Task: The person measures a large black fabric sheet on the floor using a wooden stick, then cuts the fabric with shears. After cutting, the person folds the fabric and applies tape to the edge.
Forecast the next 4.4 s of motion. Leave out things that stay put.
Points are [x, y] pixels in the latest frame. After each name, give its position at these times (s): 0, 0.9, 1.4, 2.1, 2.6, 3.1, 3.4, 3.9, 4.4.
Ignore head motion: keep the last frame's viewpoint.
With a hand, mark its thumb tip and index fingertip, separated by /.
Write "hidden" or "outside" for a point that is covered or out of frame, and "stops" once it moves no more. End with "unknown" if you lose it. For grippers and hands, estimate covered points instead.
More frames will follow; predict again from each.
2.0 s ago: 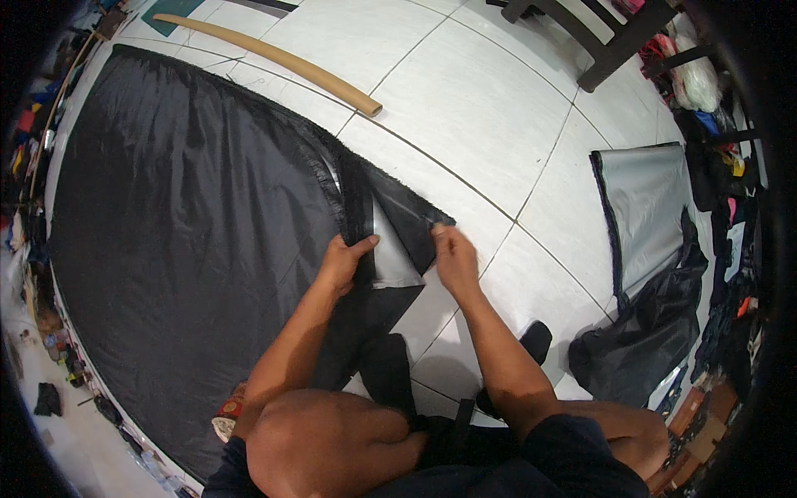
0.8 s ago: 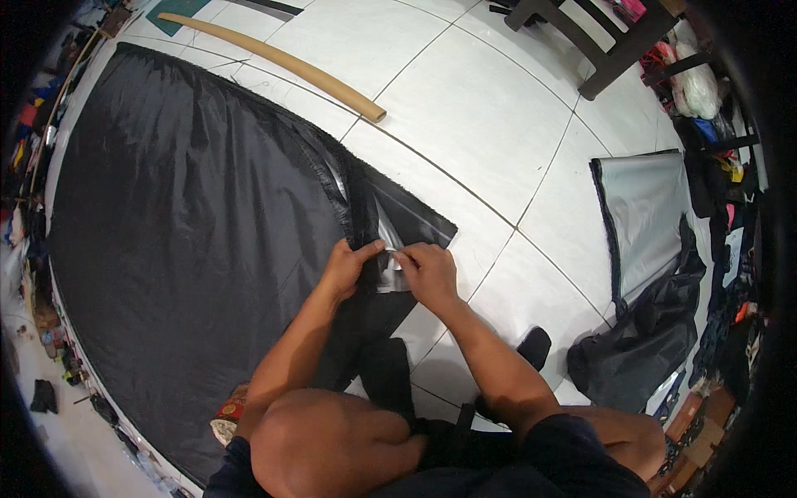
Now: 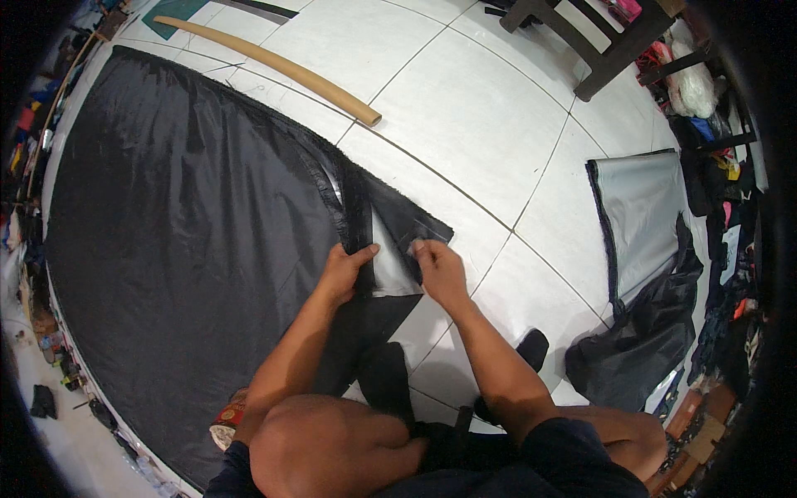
right hand: [420, 244]/[419, 250] [438, 232]/[447, 228] [410, 247]/[411, 255] [412, 247]/[413, 255] [388, 265]/[397, 259] [419, 242]/[428, 235] [393, 260]/[400, 260] [388, 261]/[391, 254] [419, 244]/[433, 229]

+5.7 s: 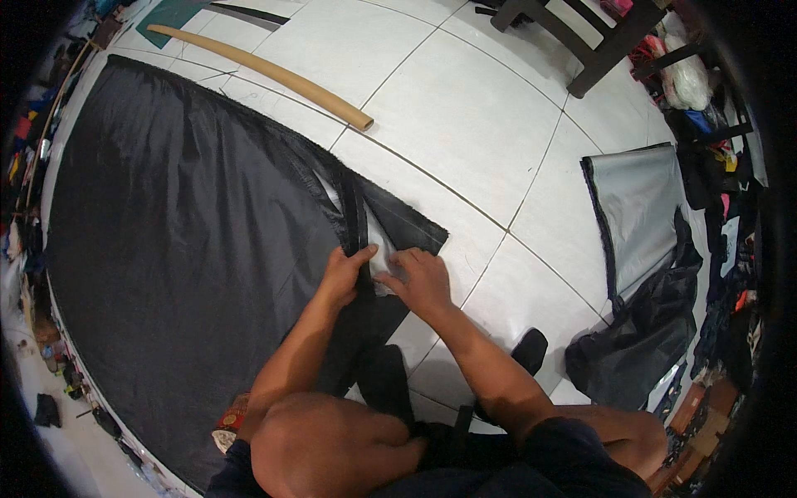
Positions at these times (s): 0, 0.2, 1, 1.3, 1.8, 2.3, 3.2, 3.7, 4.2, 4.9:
right hand: [388, 270]/[400, 259] [392, 263]/[399, 264] [403, 252]/[406, 259] [421, 240]/[422, 243] [395, 259]/[411, 250] [429, 234]/[429, 240] [394, 254]/[399, 261] [380, 269]/[394, 259] [446, 232]/[445, 238] [439, 231]/[434, 238]

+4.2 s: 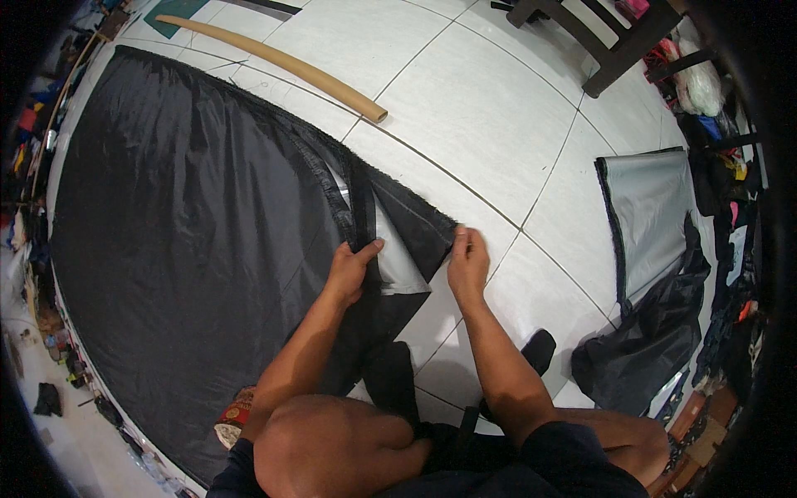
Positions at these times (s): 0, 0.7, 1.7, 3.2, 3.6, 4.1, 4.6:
right hand: [458, 228]/[456, 234] [451, 227]/[445, 233] [392, 267]/[404, 260] [393, 266]/[403, 260] [465, 230]/[467, 231] [407, 256]/[409, 261] [389, 267]/[402, 258]

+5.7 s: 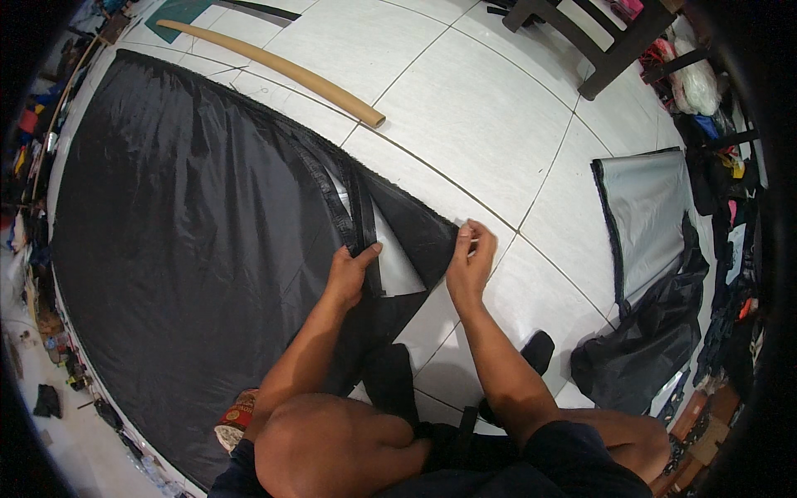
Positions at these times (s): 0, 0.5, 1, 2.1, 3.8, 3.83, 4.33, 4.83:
right hand: [468, 227]/[468, 225] [406, 254]/[409, 257] [393, 266]/[403, 256] [393, 267]/[404, 261] [405, 254]/[407, 259] [410, 251]/[411, 259] [415, 253]/[420, 249] [422, 241]/[424, 248]

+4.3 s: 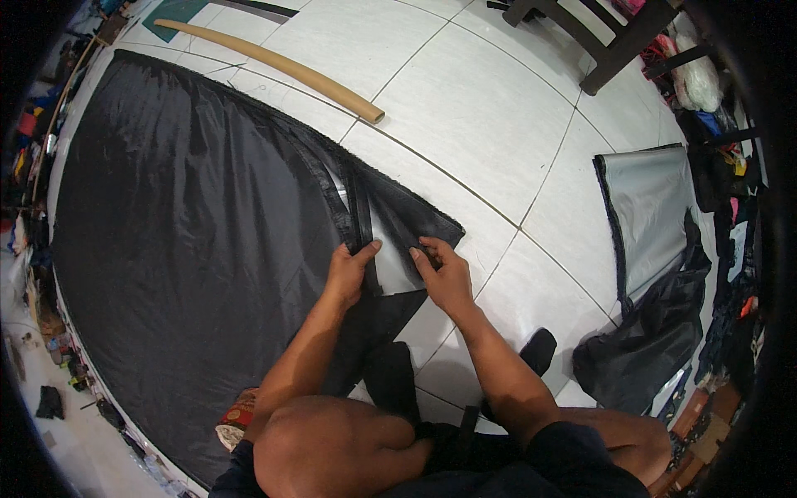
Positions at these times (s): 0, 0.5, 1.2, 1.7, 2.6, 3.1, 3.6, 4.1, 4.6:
right hand: [416, 250]/[421, 247] [423, 238]/[426, 246] [438, 245]/[444, 240] [392, 262]/[399, 263] [388, 266]/[398, 258] [434, 238]/[441, 233] [433, 237]/[432, 244] [399, 255]/[405, 256] [395, 259]/[403, 252]

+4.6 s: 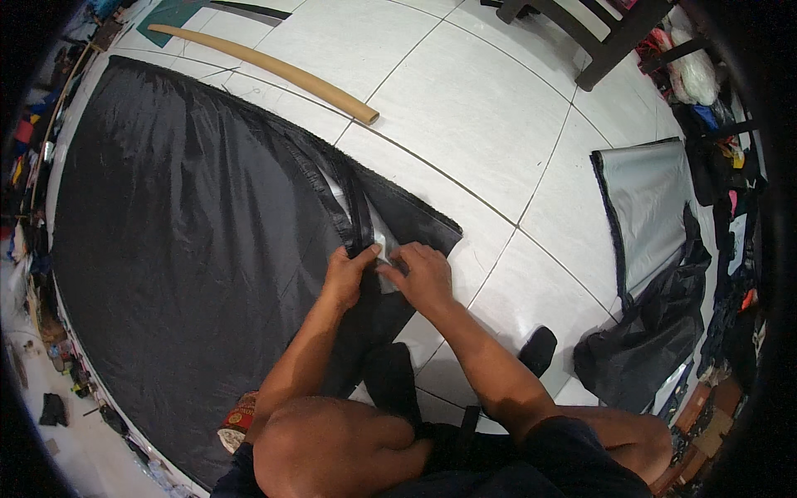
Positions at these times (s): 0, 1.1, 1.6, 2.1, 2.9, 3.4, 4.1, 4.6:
right hand: [392, 260]/[401, 253] [447, 228]/[449, 228] [406, 252]/[407, 258] [389, 265]/[397, 261] [393, 260]/[402, 259] [392, 261]/[402, 251] [423, 236]/[424, 246] [430, 235]/[441, 231]

